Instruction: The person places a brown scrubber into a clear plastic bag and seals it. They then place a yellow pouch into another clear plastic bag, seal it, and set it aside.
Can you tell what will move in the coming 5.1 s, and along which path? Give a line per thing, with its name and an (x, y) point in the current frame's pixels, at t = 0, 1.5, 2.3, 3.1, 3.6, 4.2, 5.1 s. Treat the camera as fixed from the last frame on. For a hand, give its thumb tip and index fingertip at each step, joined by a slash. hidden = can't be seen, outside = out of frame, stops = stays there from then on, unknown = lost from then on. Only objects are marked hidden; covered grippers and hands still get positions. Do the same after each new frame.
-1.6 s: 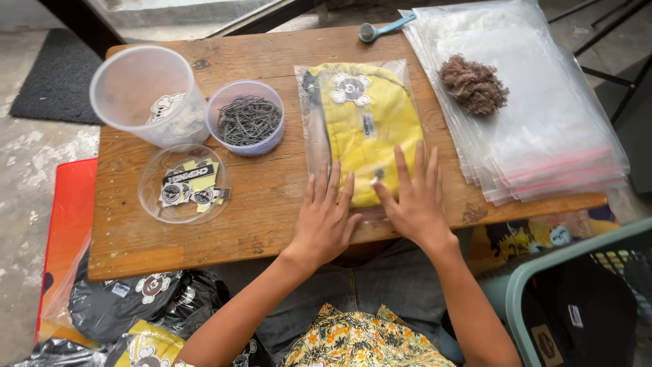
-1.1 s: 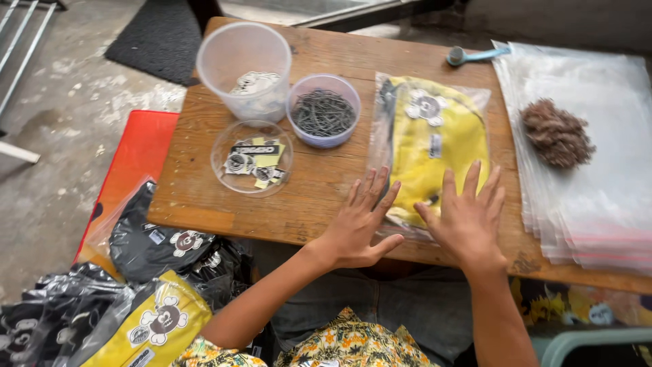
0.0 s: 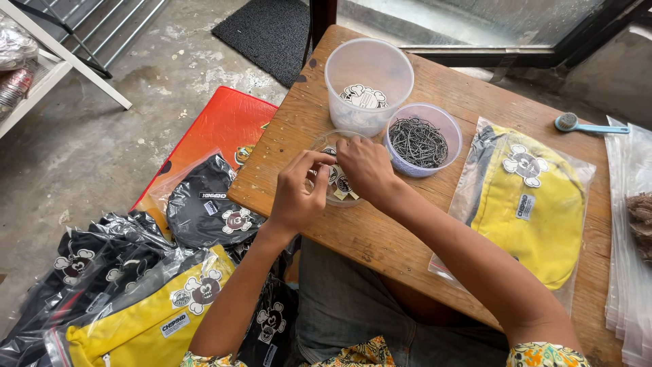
black rectangular logo sticker: (330, 153) (529, 352) (513, 208) (517, 204) stops
left hand: (326, 170)/(335, 166) (486, 299)/(498, 294) (529, 293)/(528, 292) (498, 293)/(510, 284) (490, 289)/(496, 280) (489, 289)/(498, 281) (483, 288)/(497, 282)
right hand: (359, 171)/(351, 160) outside (496, 279)/(506, 270) (577, 337)/(581, 337) (586, 336)/(585, 337) (586, 334)/(584, 337) (573, 329)/(568, 329)

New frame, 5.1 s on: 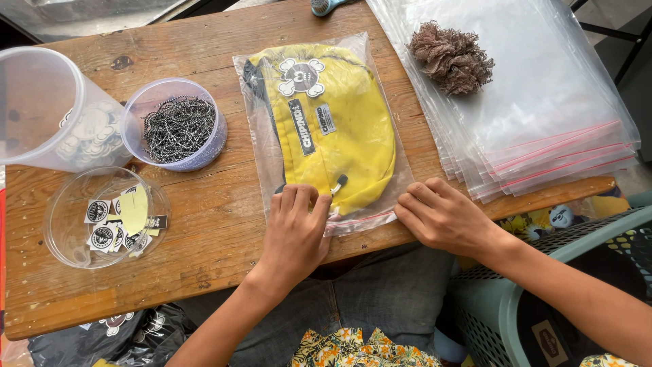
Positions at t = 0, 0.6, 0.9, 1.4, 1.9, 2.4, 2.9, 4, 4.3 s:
right hand: (402, 214)/(403, 214) (397, 217)/(400, 216) (395, 216)/(399, 214) (388, 216)/(394, 218) (380, 217)/(385, 219) (375, 218)/(378, 219) (374, 219)/(376, 218) (360, 221)/(364, 221) (354, 224)/(358, 223)

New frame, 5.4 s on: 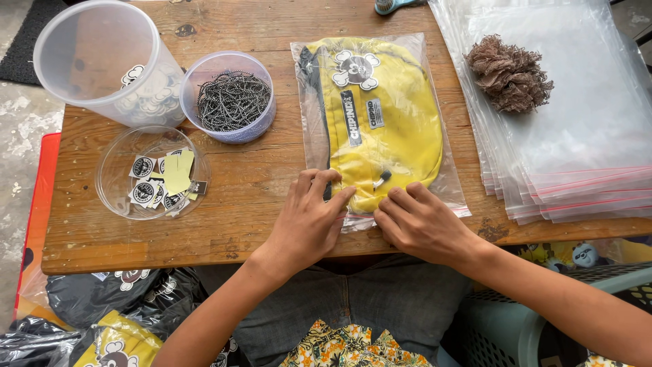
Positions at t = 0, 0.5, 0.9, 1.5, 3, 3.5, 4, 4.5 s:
left hand: (340, 221)/(353, 196) (327, 227)/(352, 196) (327, 227)/(350, 196) (327, 229)/(352, 193) (325, 236)/(351, 197) (325, 238)/(343, 197) (324, 238)/(339, 197) (322, 239)/(337, 197)
right hand: (383, 222)/(385, 221) (382, 219)/(385, 221) (373, 220)/(379, 223) (367, 220)/(375, 223) (353, 221)/(360, 225) (347, 224)/(353, 226) (339, 226)/(348, 226) (332, 227)/(343, 227)

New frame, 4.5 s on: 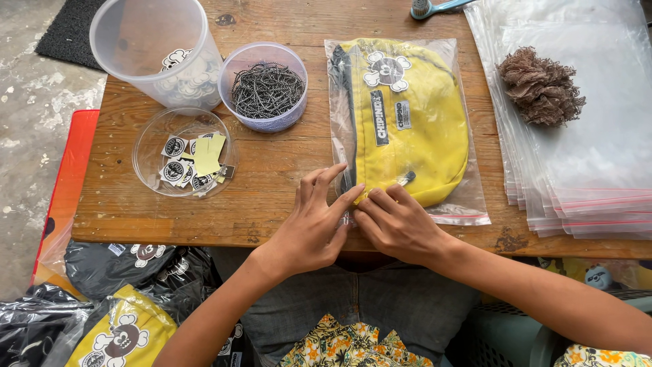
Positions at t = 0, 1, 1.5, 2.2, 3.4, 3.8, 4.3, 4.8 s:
yellow pouch in clear zip bag: (402, 126) (403, 126) (386, 156) (440, 162) (433, 172) (433, 169) (426, 163) (430, 162)
black rectangular logo sticker: (379, 118) (379, 118) (371, 139) (431, 138) hidden hidden hidden hidden
left hand: (344, 233)/(364, 192) (343, 233)/(364, 195) (296, 221)/(319, 188) (439, 214)/(431, 161) (437, 177)/(455, 127) (433, 181)/(440, 125) (424, 176)/(433, 123) (418, 177)/(428, 127)
right hand: (357, 221)/(366, 223) (372, 223)/(380, 195) (395, 192)/(410, 189) (515, 128)/(527, 128) (415, 213)/(443, 138) (407, 215)/(440, 131) (392, 221)/(433, 132) (387, 220)/(425, 137)

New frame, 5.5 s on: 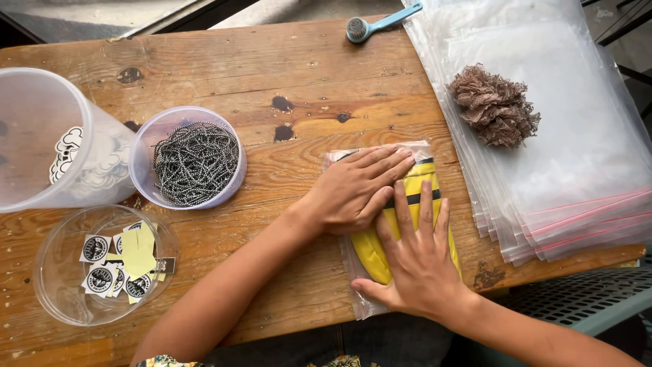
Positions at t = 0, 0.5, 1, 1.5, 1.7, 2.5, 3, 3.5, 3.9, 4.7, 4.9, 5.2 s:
left hand: (393, 195)/(415, 164) (407, 187)/(426, 163) (407, 186)/(429, 174) (409, 192)/(429, 175) (408, 193)/(430, 174) (363, 249)/(374, 240) (367, 254)/(385, 244) stops
right hand: (352, 289)/(375, 209) (353, 299)/(347, 235) (356, 307)/(346, 255) (386, 280)/(430, 202) (366, 285)/(423, 191) (364, 221)/(399, 168) (334, 163)/(341, 164) (334, 160)/(338, 162) (337, 160)/(344, 161) (336, 165)/(345, 165) (335, 165)/(345, 167) (336, 170)/(340, 173)

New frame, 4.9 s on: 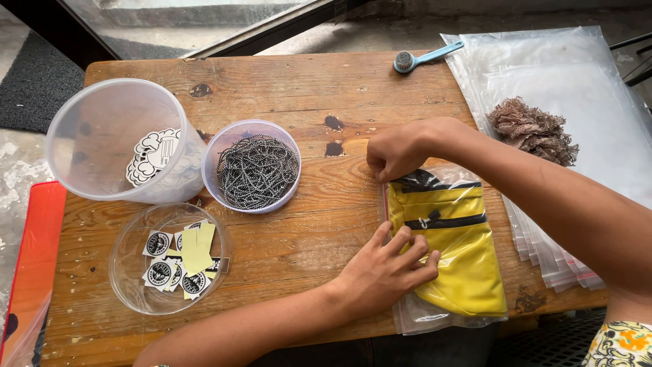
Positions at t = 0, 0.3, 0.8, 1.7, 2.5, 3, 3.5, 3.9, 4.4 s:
yellow pouch in clear zip bag: (444, 245) (443, 246) (443, 245) (445, 247) (488, 265) (550, 315) outside outside outside
black rectangular logo sticker: hidden hidden hidden hidden (502, 235) (531, 276) outside outside outside
left hand: (420, 271)/(434, 262) (418, 271)/(434, 262) (418, 271)/(434, 262) (418, 272)/(438, 260) (425, 249)/(392, 222) (410, 276)/(388, 255) outside outside outside
right hand: (386, 182)/(395, 185) (387, 187)/(389, 190) (385, 194)/(388, 194) (390, 187)/(392, 186) (519, 245)/(520, 204) outside/(614, 253) (462, 297)/(440, 273) outside outside

